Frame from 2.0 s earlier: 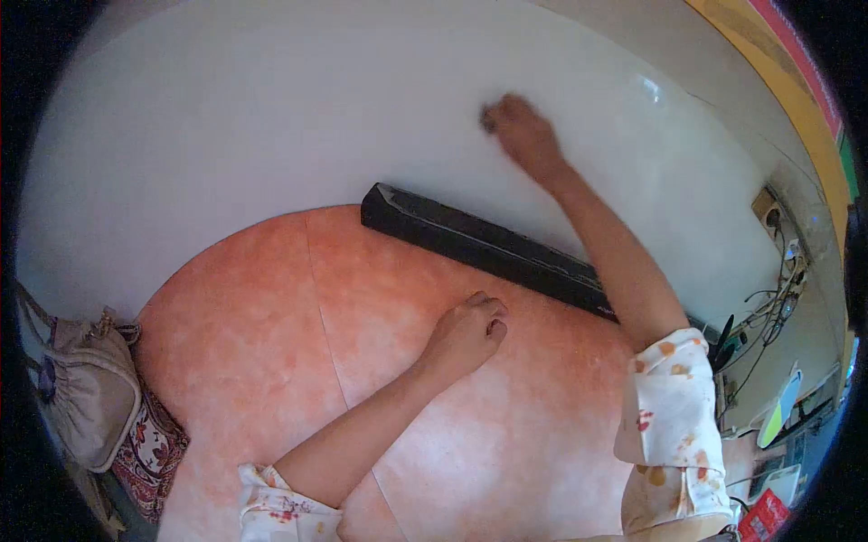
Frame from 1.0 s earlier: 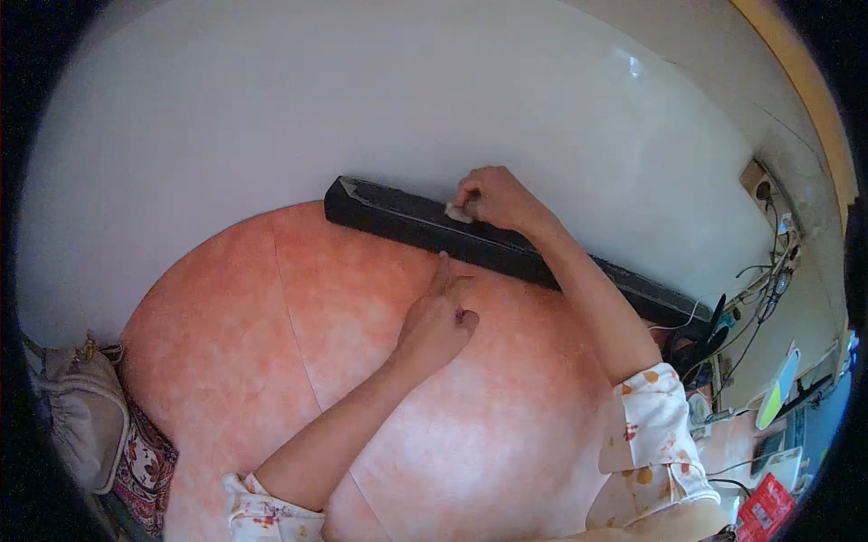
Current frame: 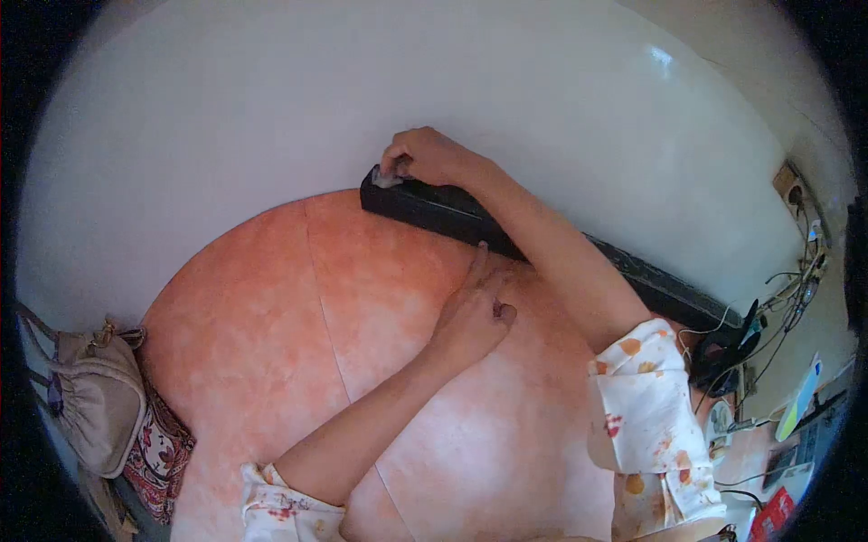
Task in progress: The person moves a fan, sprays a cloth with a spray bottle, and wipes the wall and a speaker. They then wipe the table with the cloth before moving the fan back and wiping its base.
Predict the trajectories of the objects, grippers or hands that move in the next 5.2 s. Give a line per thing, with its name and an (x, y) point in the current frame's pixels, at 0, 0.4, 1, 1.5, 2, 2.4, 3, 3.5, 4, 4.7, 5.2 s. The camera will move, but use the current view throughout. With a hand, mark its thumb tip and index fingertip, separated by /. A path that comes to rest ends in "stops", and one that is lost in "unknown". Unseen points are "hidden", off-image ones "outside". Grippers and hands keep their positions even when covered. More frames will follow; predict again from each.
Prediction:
small crumpled grey wipe: (387, 176) (467, 215) (580, 248) (611, 266) (624, 214) (631, 248) (445, 193) (461, 203) (479, 213) (502, 291) (475, 261)
left hand: (503, 308)/(503, 272) (499, 307)/(509, 274) (500, 307)/(509, 275) (497, 303)/(506, 272) (496, 298)/(503, 268) (494, 300)/(502, 268) (502, 299)/(499, 269) (510, 315)/(504, 296) (501, 296)/(501, 272) (493, 276)/(500, 264) (483, 259)/(473, 246)
right hand: (399, 174)/(382, 172) (480, 208)/(465, 211) (592, 252)/(581, 248) (625, 268)/(610, 265) (629, 220)/(625, 218) (633, 250)/(636, 250) (442, 181)/(450, 181) (368, 165)/(373, 156) (485, 228)/(491, 216) (514, 289)/(518, 278) (525, 277)/(527, 267)

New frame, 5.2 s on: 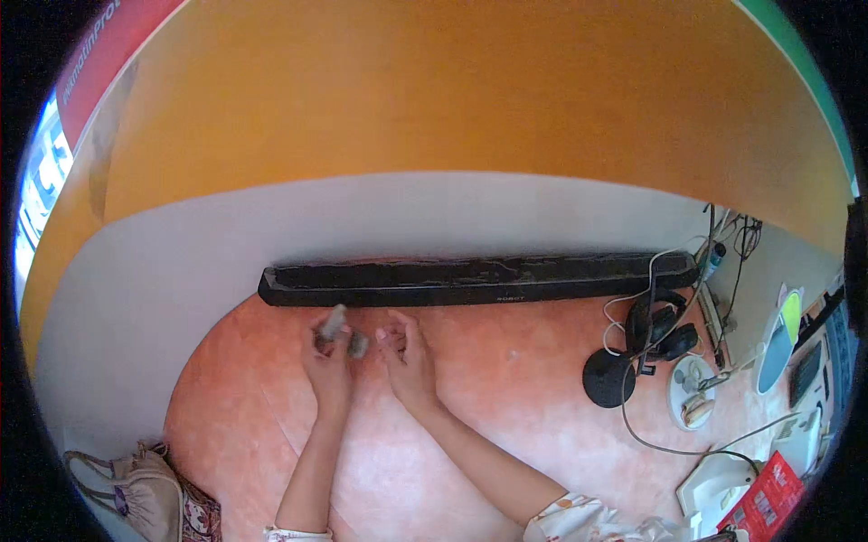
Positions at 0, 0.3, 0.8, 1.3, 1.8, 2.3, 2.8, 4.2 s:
small crumpled grey wipe: (339, 331) (301, 257) (345, 219) (400, 176) (460, 135) (441, 137) (311, 209) (447, 209)
left hand: (343, 328)/(334, 319) (309, 254)/(292, 244) (282, 131)/(266, 133) (319, 134)/(300, 131) (445, 145)/(445, 128) (425, 152)/(423, 143) (310, 216)/(304, 212) (440, 213)/(438, 213)
right hand: (381, 330)/(390, 317) (375, 336)/(384, 321) (372, 336)/(381, 327) (375, 344)/(376, 336) (377, 346)/(380, 336) (376, 348)/(378, 340) (371, 340)/(375, 337) (378, 346)/(380, 339)

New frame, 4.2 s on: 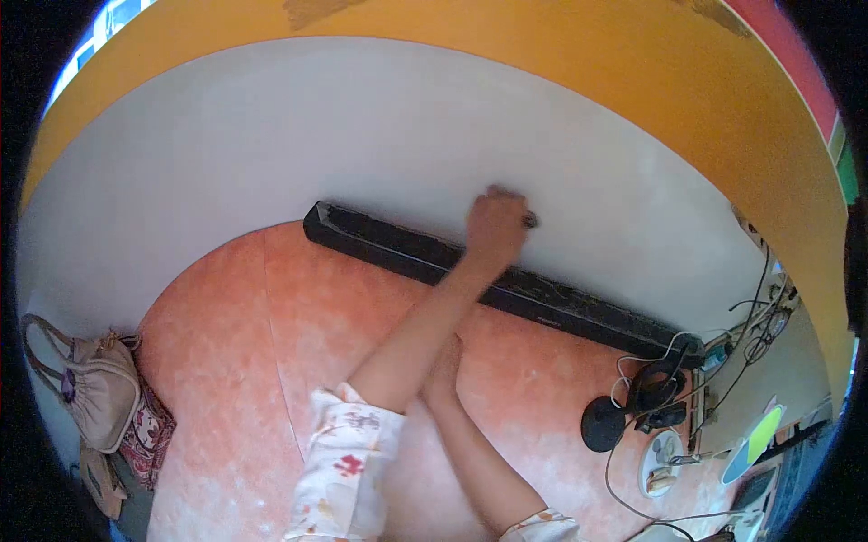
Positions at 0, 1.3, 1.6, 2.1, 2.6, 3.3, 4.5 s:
small crumpled grey wipe: (528, 218) (512, 191) (485, 147) (478, 186) (396, 307) (431, 305) hidden
left hand: (521, 219)/(517, 218) (506, 194)/(505, 191) (481, 148)/(479, 141) (474, 187)/(464, 181) (388, 311)/(385, 307) (382, 319)/(385, 316) (387, 319)/(391, 318)
right hand: (414, 321)/(416, 315) (410, 322)/(414, 313) (412, 319)/(415, 314) (415, 322)/(417, 315) (414, 316)/(416, 299) (440, 312)/(444, 299) (465, 76)/(462, 49)

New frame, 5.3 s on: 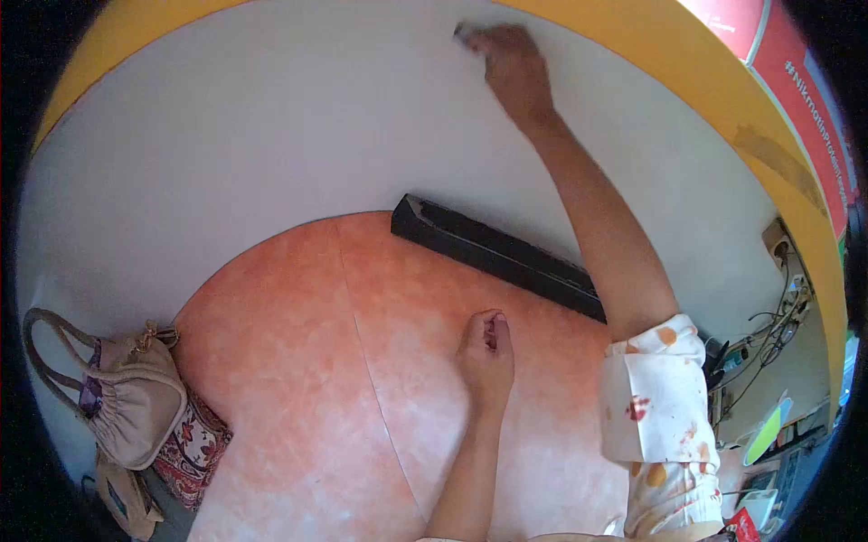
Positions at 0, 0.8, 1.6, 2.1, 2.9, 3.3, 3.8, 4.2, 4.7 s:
small crumpled grey wipe: (465, 34) (474, 178) (431, 174) (553, 221) hidden hidden (622, 133) (566, 192) (545, 180)
right hand: (484, 65)/(465, 50) (499, 185)/(482, 180) (441, 186)/(439, 184) (569, 232)/(558, 223) (723, 168)/(731, 164) (581, 74)/(585, 61) (634, 157)/(625, 138) (575, 205)/(567, 194) (556, 198)/(544, 182)

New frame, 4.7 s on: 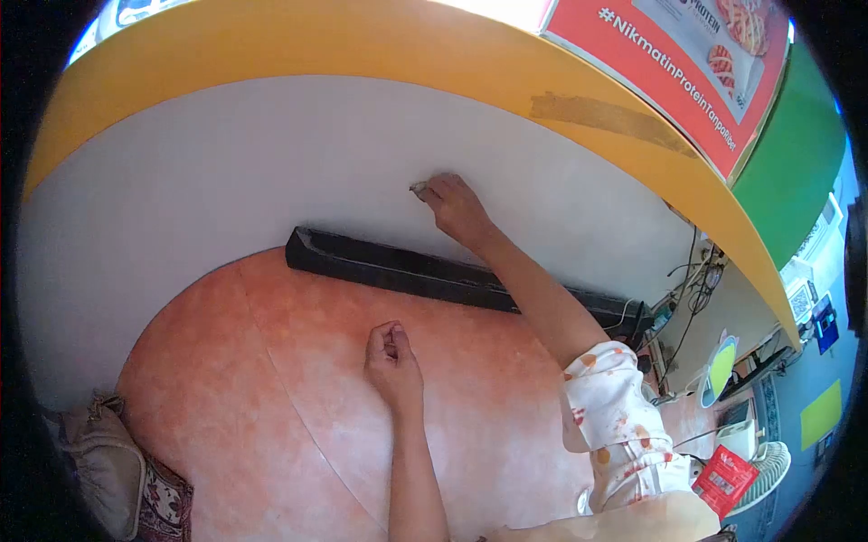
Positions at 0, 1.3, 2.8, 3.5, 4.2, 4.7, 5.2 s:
small crumpled grey wipe: (420, 190) (379, 187) (340, 378) (347, 382) stops
brown towel: hidden outside outside (499, 266) (395, 186) (463, 245) (343, 187)
left hand: (397, 330)/(398, 328) (394, 330)/(390, 322) (346, 375)/(321, 356) (349, 380)/(330, 358) stops
right hand: (434, 204)/(420, 191) (385, 200)/(389, 180) outside (551, 152)/(590, 138) (328, 108)/(343, 60) (428, 198)/(408, 164) (291, 99)/(314, 58)

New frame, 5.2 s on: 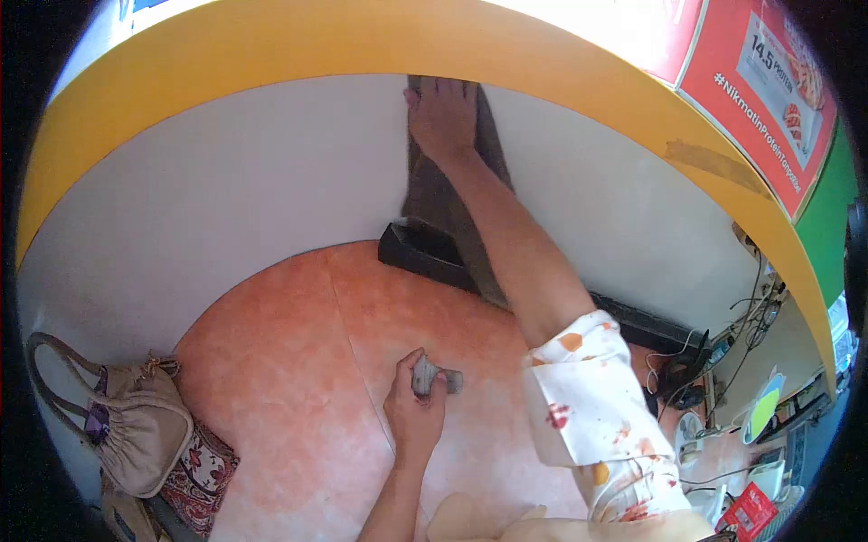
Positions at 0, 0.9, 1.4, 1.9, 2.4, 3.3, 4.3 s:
brown towel: (450, 190) (546, 234) (547, 202) (643, 340) (549, 223) (542, 288) (508, 315)
right hand: (402, 99)/(425, 62) (602, 168)/(614, 140) (642, 119)/(632, 98) (747, 259)/(737, 222) (615, 112)/(608, 102) (590, 123)/(572, 114) (577, 133)/(550, 120)

